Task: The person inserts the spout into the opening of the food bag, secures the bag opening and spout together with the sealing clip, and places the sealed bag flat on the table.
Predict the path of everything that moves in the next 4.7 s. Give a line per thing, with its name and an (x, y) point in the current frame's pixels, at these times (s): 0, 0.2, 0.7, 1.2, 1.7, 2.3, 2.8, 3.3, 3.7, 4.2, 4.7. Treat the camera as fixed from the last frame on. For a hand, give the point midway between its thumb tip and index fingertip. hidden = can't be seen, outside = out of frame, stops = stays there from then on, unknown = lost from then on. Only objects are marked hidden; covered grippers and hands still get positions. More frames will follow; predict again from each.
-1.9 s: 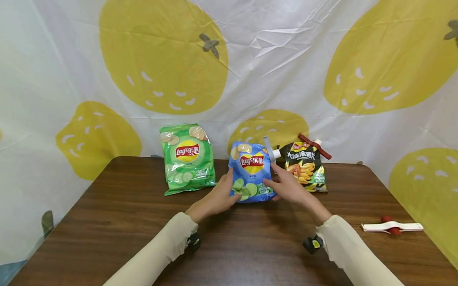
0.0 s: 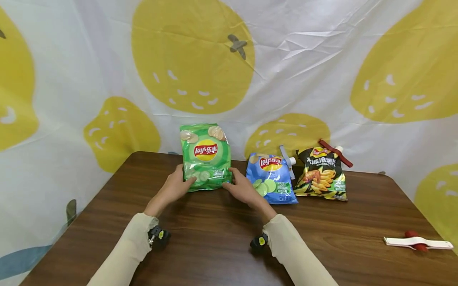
green Lay's chip bag: (206, 157) (206, 157) (206, 158) (204, 158) (205, 154) (224, 153) (255, 184) (268, 218) stops
left hand: (195, 169) (194, 169) (193, 172) (194, 166) (196, 160) (213, 163) (236, 191) (250, 213) (249, 217) (247, 216) (244, 209)
right hand: (229, 173) (229, 172) (232, 171) (231, 169) (232, 164) (254, 165) (282, 200) (293, 234) (294, 233) (360, 218) (409, 235)

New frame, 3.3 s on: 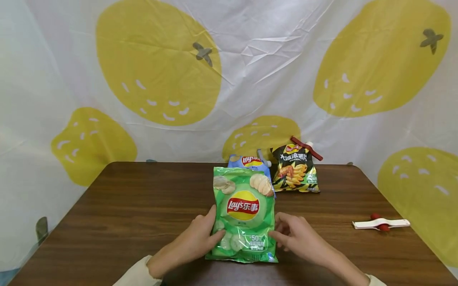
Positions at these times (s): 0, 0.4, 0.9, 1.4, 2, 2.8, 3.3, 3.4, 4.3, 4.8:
white sealing clip: (381, 222) (381, 222) (381, 222) (373, 220) (363, 224) (271, 224) (247, 210) (246, 210) (263, 229) (253, 229)
red spout with cap: (380, 222) (380, 222) (380, 222) (380, 223) (371, 227) (273, 226) (254, 212) (253, 212) (269, 229) (262, 222)
left hand: (228, 213) (228, 216) (226, 216) (222, 209) (237, 210) (260, 208) (240, 200) (238, 201) (247, 222) (243, 228)
right hand: (269, 228) (271, 227) (329, 206) (374, 218) (363, 221) (274, 219) (250, 211) (249, 211) (260, 215) (257, 220)

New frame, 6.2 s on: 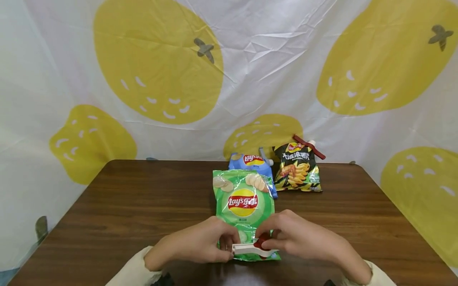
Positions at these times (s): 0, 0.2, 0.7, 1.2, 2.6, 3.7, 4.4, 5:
green Lay's chip bag: (244, 214) (244, 214) (244, 214) (244, 214) (240, 199) (240, 180) (229, 188) (227, 192)
white sealing clip: (256, 250) (255, 249) (253, 257) (262, 269) (254, 257) stops
red spout with cap: (262, 242) (261, 244) (263, 250) (260, 234) (271, 206) (269, 190) (256, 200) (259, 203)
left hand: (237, 246) (235, 238) (236, 242) (238, 252) (219, 183) (219, 177) (232, 159) (228, 163)
right hand: (260, 239) (259, 241) (259, 248) (257, 224) (271, 197) (271, 181) (256, 190) (257, 193)

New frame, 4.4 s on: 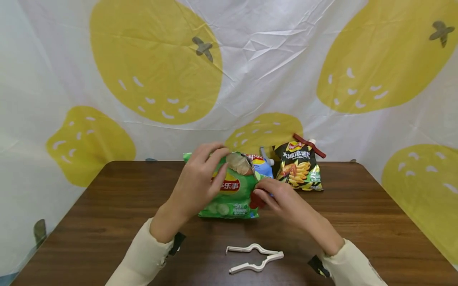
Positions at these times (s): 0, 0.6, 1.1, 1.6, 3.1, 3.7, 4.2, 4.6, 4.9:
green Lay's chip bag: (229, 188) (227, 192) (228, 194) (229, 195) (231, 202) (233, 206) (231, 208) stops
red spout with cap: (257, 199) (259, 203) (265, 182) (264, 174) (257, 180) (255, 182) (253, 183) stops
left hand: (232, 159) (228, 162) (230, 166) (232, 168) (253, 179) (250, 183) (248, 184) stops
right hand: (256, 190) (257, 192) (270, 175) (270, 171) (260, 175) (258, 177) (254, 180) (249, 185) (250, 182)

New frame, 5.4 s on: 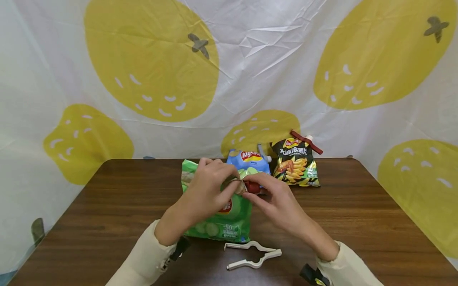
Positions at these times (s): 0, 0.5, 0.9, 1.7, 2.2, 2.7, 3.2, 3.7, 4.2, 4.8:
green Lay's chip bag: (224, 209) (222, 211) (229, 205) (239, 203) (235, 206) (232, 208) (231, 209) (229, 213) (226, 212) (225, 211)
white sealing clip: (253, 255) (253, 255) (253, 255) (253, 255) (253, 255) (253, 255) (253, 255) (253, 255) (257, 259) (278, 230)
red spout with cap: (252, 187) (250, 190) (252, 184) (261, 177) (258, 180) (257, 181) (257, 181) (254, 180) (251, 180) (248, 175)
left hand: (243, 181) (243, 173) (245, 173) (246, 170) (250, 177) (251, 177) (250, 179) (248, 180) (246, 178) (243, 176)
right hand: (244, 187) (242, 192) (246, 185) (253, 176) (252, 178) (251, 176) (253, 172) (260, 193) (264, 266) (284, 237)

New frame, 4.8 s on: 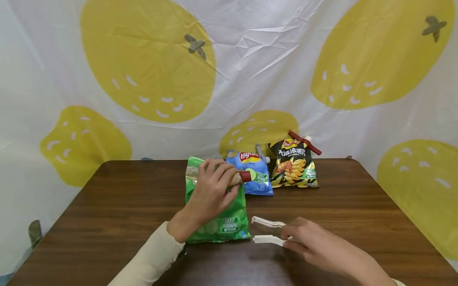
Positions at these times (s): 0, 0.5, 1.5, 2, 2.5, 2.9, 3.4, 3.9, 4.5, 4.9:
green Lay's chip bag: (222, 212) (227, 216) (231, 222) (233, 224) (231, 225) stops
white sealing clip: (272, 232) (258, 187) (247, 178) (252, 180) (251, 182) (252, 182) stops
red spout with cap: (245, 176) (250, 176) (257, 183) (262, 186) (261, 187) (262, 188) (263, 191) stops
left hand: (240, 177) (245, 178) (249, 185) (253, 187) stops
right hand: (281, 238) (265, 199) (257, 181) (256, 182) stops

